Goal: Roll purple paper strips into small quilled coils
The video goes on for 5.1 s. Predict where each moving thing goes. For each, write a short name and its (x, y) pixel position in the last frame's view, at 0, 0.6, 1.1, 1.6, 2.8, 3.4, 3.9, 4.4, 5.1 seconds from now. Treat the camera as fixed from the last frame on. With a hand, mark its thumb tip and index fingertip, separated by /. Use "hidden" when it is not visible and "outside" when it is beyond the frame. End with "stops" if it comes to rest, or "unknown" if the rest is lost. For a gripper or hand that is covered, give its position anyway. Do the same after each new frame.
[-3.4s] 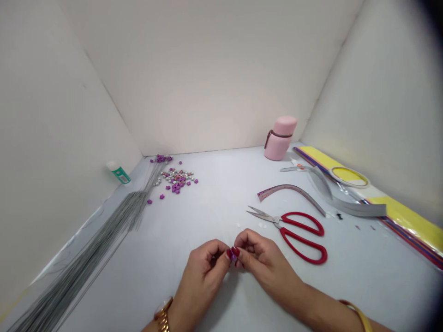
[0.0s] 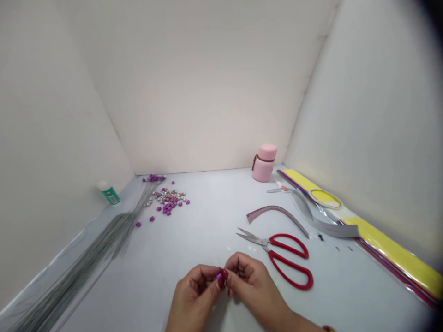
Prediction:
small folded purple paper strip: (221, 276) (217, 270) (204, 257) (204, 257) (212, 264) (225, 279) (226, 281) (228, 283) (225, 279)
red-handled scissors: (277, 252) (277, 252) (274, 250) (252, 252) (261, 245) stops
left hand: (224, 277)/(224, 278) (220, 271)/(216, 265) (207, 259)/(206, 256) (206, 258)/(205, 257) (216, 265)/(212, 266) (228, 278)/(227, 282) (232, 282)/(236, 282) (230, 283)/(236, 280) (223, 279)/(228, 275)
right hand: (223, 271)/(228, 280) (246, 244)/(244, 245) (294, 260)/(267, 242) (259, 257)/(244, 246) (260, 249)/(250, 237) (229, 276)/(228, 280) (229, 278)/(228, 281) (232, 277)/(229, 280) (228, 279)/(232, 284)

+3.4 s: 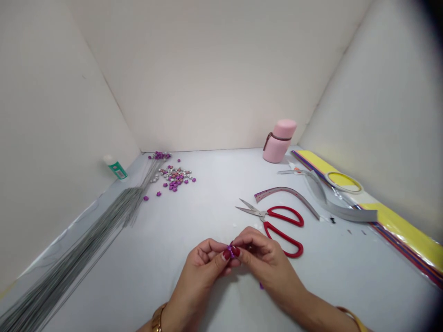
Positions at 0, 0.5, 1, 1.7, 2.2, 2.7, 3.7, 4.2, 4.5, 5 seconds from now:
left hand: (234, 251)/(232, 254) (238, 254)/(242, 254) (236, 255)/(242, 253) (229, 251)/(234, 247) (232, 251)/(237, 250) (229, 250)/(231, 246) (230, 253)/(233, 248) (232, 253)/(235, 250) (229, 247)/(236, 250) (228, 248)/(232, 248)
right hand: (235, 249)/(234, 252) (236, 250)/(235, 253) (239, 250)/(235, 253) (234, 252)/(238, 256) (233, 253)/(241, 251) (233, 252)/(240, 252) (235, 256)/(241, 259) (234, 251)/(240, 250) (234, 248)/(238, 253) (231, 254)/(234, 259)

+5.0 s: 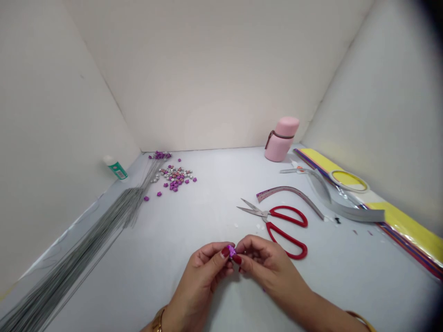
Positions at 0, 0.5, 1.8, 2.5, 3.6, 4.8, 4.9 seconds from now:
small folded purple paper strip: (232, 252) (233, 252) (235, 262) (235, 262) (235, 259) stops
left hand: (230, 250)/(235, 250) (235, 255)/(237, 249) (236, 266)/(241, 265) (235, 267)/(247, 263) (232, 260)/(241, 258) (239, 264)/(241, 260) (238, 264)/(239, 256)
right hand: (233, 256)/(236, 262) (236, 254)/(238, 257) (237, 259)/(239, 260) (237, 254)/(242, 270) (238, 260)/(240, 269) (239, 255)/(244, 261) (238, 253)/(242, 260)

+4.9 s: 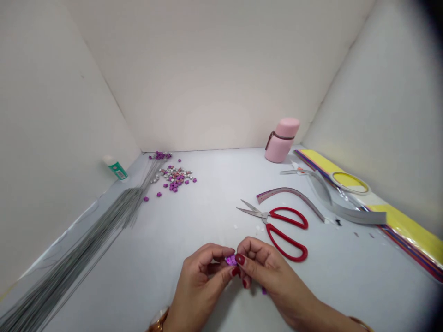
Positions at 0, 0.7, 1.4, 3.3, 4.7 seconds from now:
small folded purple paper strip: (231, 261) (230, 262) (230, 258) (230, 262) (221, 243)
left hand: (237, 266)/(238, 257) (235, 265)/(235, 257) (231, 262)/(230, 253) (242, 262)/(233, 266) (223, 244)/(222, 245)
right hand: (237, 255)/(241, 262) (236, 256)/(239, 266) (237, 256)/(238, 270) (235, 258)/(244, 273) (265, 233)/(258, 224)

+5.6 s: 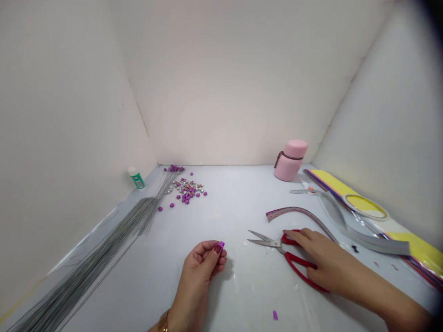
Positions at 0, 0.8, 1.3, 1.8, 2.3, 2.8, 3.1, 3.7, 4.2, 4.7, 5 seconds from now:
small folded purple paper strip: (220, 245) (224, 249) (231, 259) (230, 257) (238, 269) (248, 278) (249, 279) (248, 277) (245, 275) (245, 277) (245, 282)
red-handled scissors: (291, 252) (267, 268) (258, 275) (270, 263) (299, 248) stops
left hand: (222, 246)/(220, 247) (225, 248)/(225, 250) (233, 258)/(232, 263) (233, 257)/(230, 259) (240, 265)/(239, 269) (246, 281)/(253, 278) (244, 286)/(251, 277) (246, 281)/(251, 275) (242, 280)/(249, 279) (242, 286)/(252, 281) (241, 286)/(249, 288)
right hand: (318, 263)/(284, 236) (274, 281)/(251, 255) (259, 284)/(244, 264) (268, 263)/(262, 253) (260, 266)/(260, 279) (249, 268)/(255, 294) (251, 270)/(255, 298) (250, 269)/(253, 293) (251, 279)/(243, 283) (251, 282)/(241, 285) (253, 288)/(243, 292)

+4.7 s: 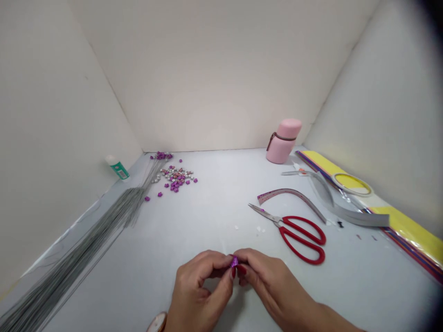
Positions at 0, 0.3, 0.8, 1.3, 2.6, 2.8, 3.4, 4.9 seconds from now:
small folded purple paper strip: (235, 263) (235, 267) (234, 262) (236, 259) (235, 261) (234, 262) (233, 253) (234, 255)
left hand: (232, 272)/(242, 267) (231, 272)/(239, 273) (230, 267)/(235, 269) (230, 269)/(240, 260) (231, 269)/(239, 265) (231, 269)/(237, 269) (228, 261)/(235, 256) (228, 262)/(238, 253)
right hand: (242, 267)/(231, 270) (243, 272)/(233, 277) (240, 267)/(228, 268) (239, 259)/(228, 262) (238, 263)/(226, 263) (240, 265)/(225, 265) (245, 263)/(230, 252) (238, 252)/(232, 263)

